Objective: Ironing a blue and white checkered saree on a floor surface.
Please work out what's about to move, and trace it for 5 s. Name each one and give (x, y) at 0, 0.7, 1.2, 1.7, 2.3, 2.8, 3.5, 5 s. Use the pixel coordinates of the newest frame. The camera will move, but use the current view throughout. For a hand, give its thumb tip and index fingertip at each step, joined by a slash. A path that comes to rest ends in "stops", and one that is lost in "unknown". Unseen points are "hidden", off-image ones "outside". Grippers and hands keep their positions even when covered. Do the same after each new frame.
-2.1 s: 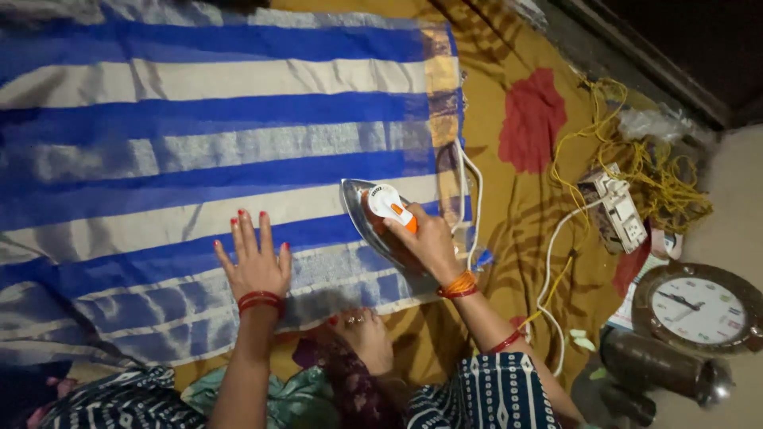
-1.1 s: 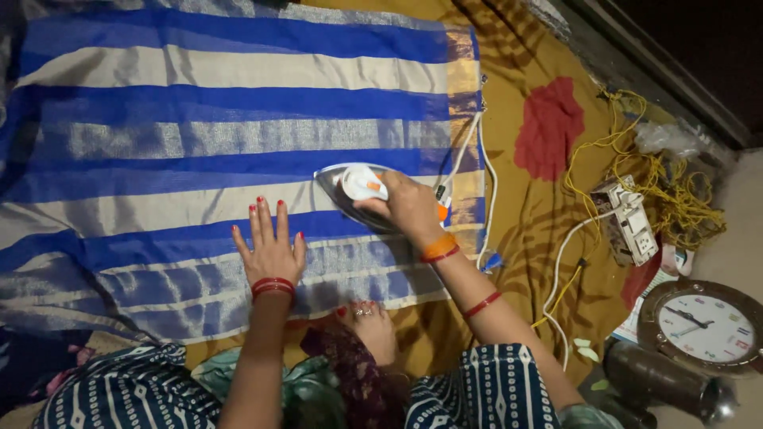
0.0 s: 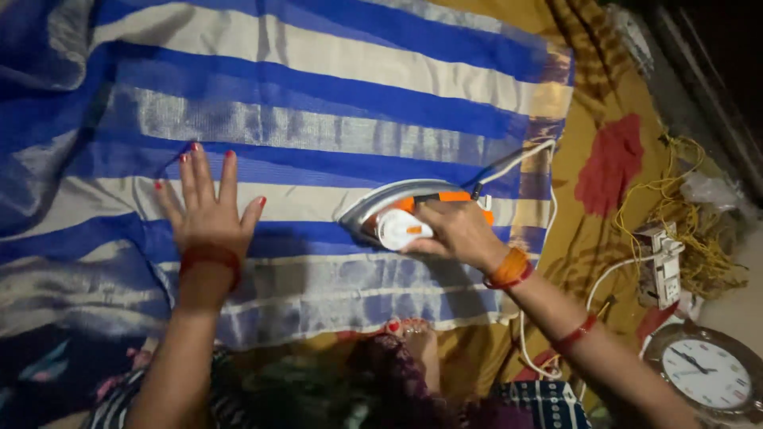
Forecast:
orange and white clothes iron: (415, 217) (358, 198) (319, 183) (283, 247) (252, 178) (255, 221) (278, 259) (281, 154)
left hand: (265, 200)/(238, 154) (249, 234)/(226, 163) (236, 232)/(216, 157) (236, 228)/(212, 158) (227, 227)/(203, 156) (227, 225)/(197, 159) (212, 213)/(202, 152) (253, 225)/(244, 159)
right hand: (407, 245)/(421, 215) (352, 179)/(373, 179) (317, 146)/(327, 160) (277, 232)/(295, 220) (243, 154)/(278, 148) (247, 203)/(277, 196) (267, 245)/(293, 231) (279, 126)/(306, 125)

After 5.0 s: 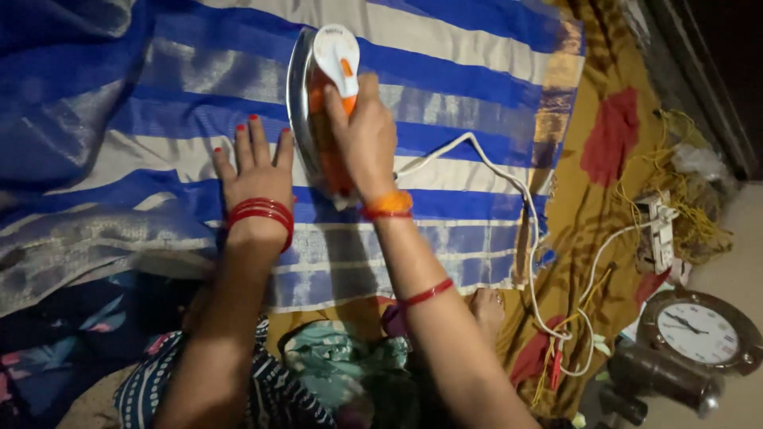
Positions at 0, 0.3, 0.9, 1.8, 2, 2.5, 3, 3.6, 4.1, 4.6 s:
orange and white clothes iron: (329, 119) (337, 158) (341, 126) (375, 155) (379, 134) (407, 186) (434, 172) (459, 155) (460, 211) (480, 163)
left hand: (291, 197)/(282, 130) (292, 197)/(285, 129) (299, 194)/(281, 128) (326, 208)/(316, 143) (321, 209)/(315, 143) (325, 207)/(318, 142) (321, 210)/(315, 145) (327, 207)/(320, 139) (330, 208)/(320, 142) (334, 207)/(323, 140)
right hand: (330, 90)/(353, 90) (339, 138)/(363, 137) (344, 95)/(368, 94) (383, 129)/(402, 130) (387, 111)/(406, 107) (418, 167)/(433, 167) (445, 155)/(461, 150) (472, 135)/(485, 135) (474, 194)/(489, 194) (497, 144)/(510, 145)

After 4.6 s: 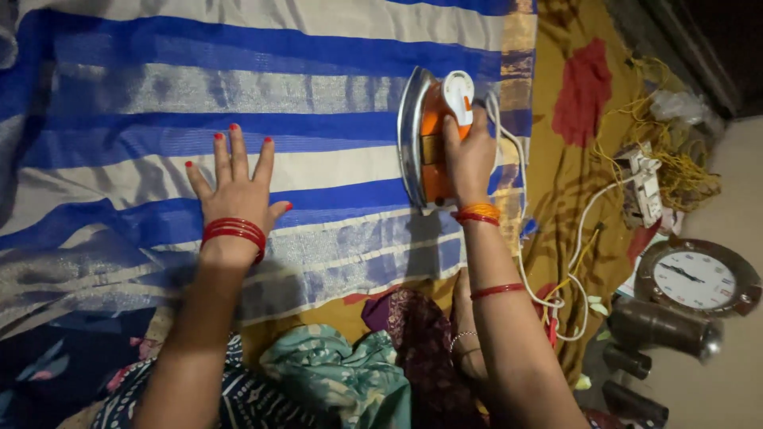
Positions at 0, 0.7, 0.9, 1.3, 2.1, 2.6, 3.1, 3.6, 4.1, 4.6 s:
orange and white clothes iron: (438, 141) (467, 143) (482, 124) (480, 181) (497, 158) (475, 197) (448, 216) (472, 208) (438, 206) (413, 223)
left hand: (292, 206)/(268, 139) (291, 206)/(268, 139) (290, 207)/(267, 142) (290, 208)/(268, 144) (291, 209)/(271, 144) (286, 206)/(262, 151) (293, 191)/(270, 145) (290, 172)/(263, 136) (284, 184)/(264, 144) (313, 253)/(284, 221)
right hand: (450, 118)/(465, 117) (481, 122)/(499, 110) (497, 98)/(520, 82) (493, 163)/(509, 157) (510, 140)/(541, 113) (484, 186)/(502, 170) (459, 235)/(467, 209) (481, 241)/(474, 216) (426, 221)/(436, 204) (405, 225)/(421, 195)

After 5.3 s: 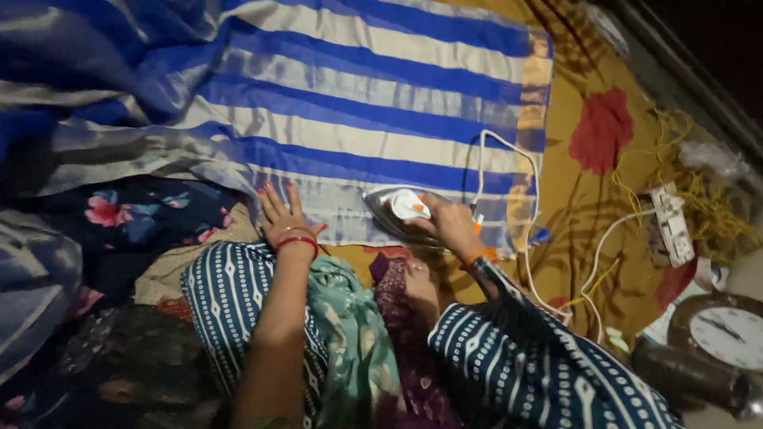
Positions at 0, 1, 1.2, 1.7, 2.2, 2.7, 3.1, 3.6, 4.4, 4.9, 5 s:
orange and white clothes iron: (415, 218) (380, 205) (375, 211) (360, 200) (363, 190) (366, 194) (370, 162) (398, 179) (428, 175) (455, 173) (458, 170)
left hand: (325, 226)/(290, 184) (317, 236)/(287, 182) (316, 239)/(287, 183) (316, 237)/(285, 181) (315, 234)/(285, 182) (372, 185)/(352, 180) (374, 157)/(354, 140) (407, 175)/(390, 160) (443, 178)/(428, 160) (474, 175)/(459, 166) (478, 170)/(463, 159)
right hand: (407, 224)/(422, 205) (361, 207)/(373, 186) (354, 220)/(365, 196) (338, 199)/(355, 178) (337, 185)/(355, 166) (430, 183)/(420, 173) (500, 206)/(499, 200) (509, 225)/(515, 222) (481, 222)/(499, 194) (495, 204)/(505, 189) (502, 197)/(515, 180)

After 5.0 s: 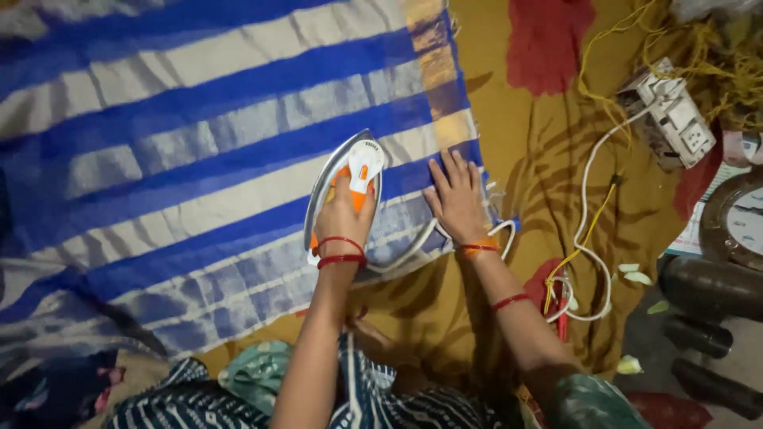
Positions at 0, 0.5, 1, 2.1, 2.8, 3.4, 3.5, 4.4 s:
orange and white clothes iron: (346, 198) (356, 215) (361, 204) (437, 225) (449, 199) (446, 174) (437, 187) (389, 207)
left hand: (370, 189)/(349, 179) (381, 212)/(361, 206) (308, 231)/(293, 214) (313, 292)/(264, 249) (300, 303)/(265, 253) stops
right hand: (427, 189)/(436, 161) (435, 211)/(450, 173) (390, 208)/(386, 215) (425, 206)/(448, 193) (445, 177)/(469, 175) (439, 145)/(462, 151) (432, 159)/(455, 158) (378, 186)/(404, 178)

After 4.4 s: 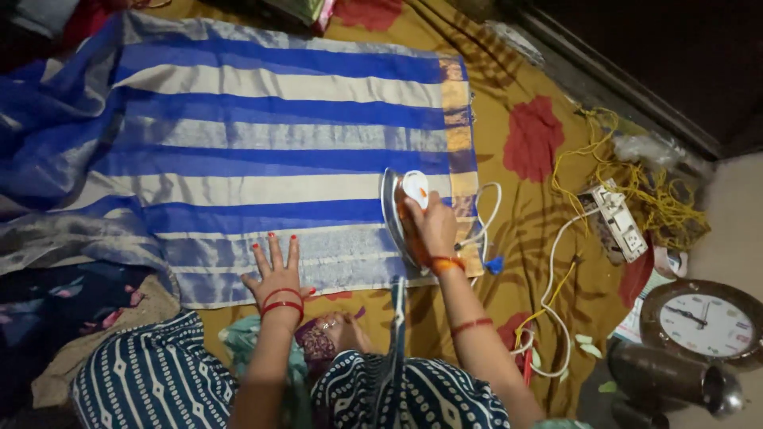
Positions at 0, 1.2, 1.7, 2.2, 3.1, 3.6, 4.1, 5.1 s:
orange and white clothes iron: (410, 220) (365, 214) (342, 210) (314, 182) (281, 173) (325, 193) (363, 158) (431, 175)
left hand: (313, 292)/(292, 237) (243, 260)/(221, 234) (262, 241)/(242, 214) (267, 227)/(243, 200) (238, 225)/(211, 197) stops
right hand: (408, 200)/(427, 201) (355, 206)/(380, 203) (331, 205)/(354, 196) (299, 174)/(324, 167) (267, 171)/(289, 159) (316, 187)/(336, 178) (355, 142)/(377, 139) (431, 152)/(447, 152)

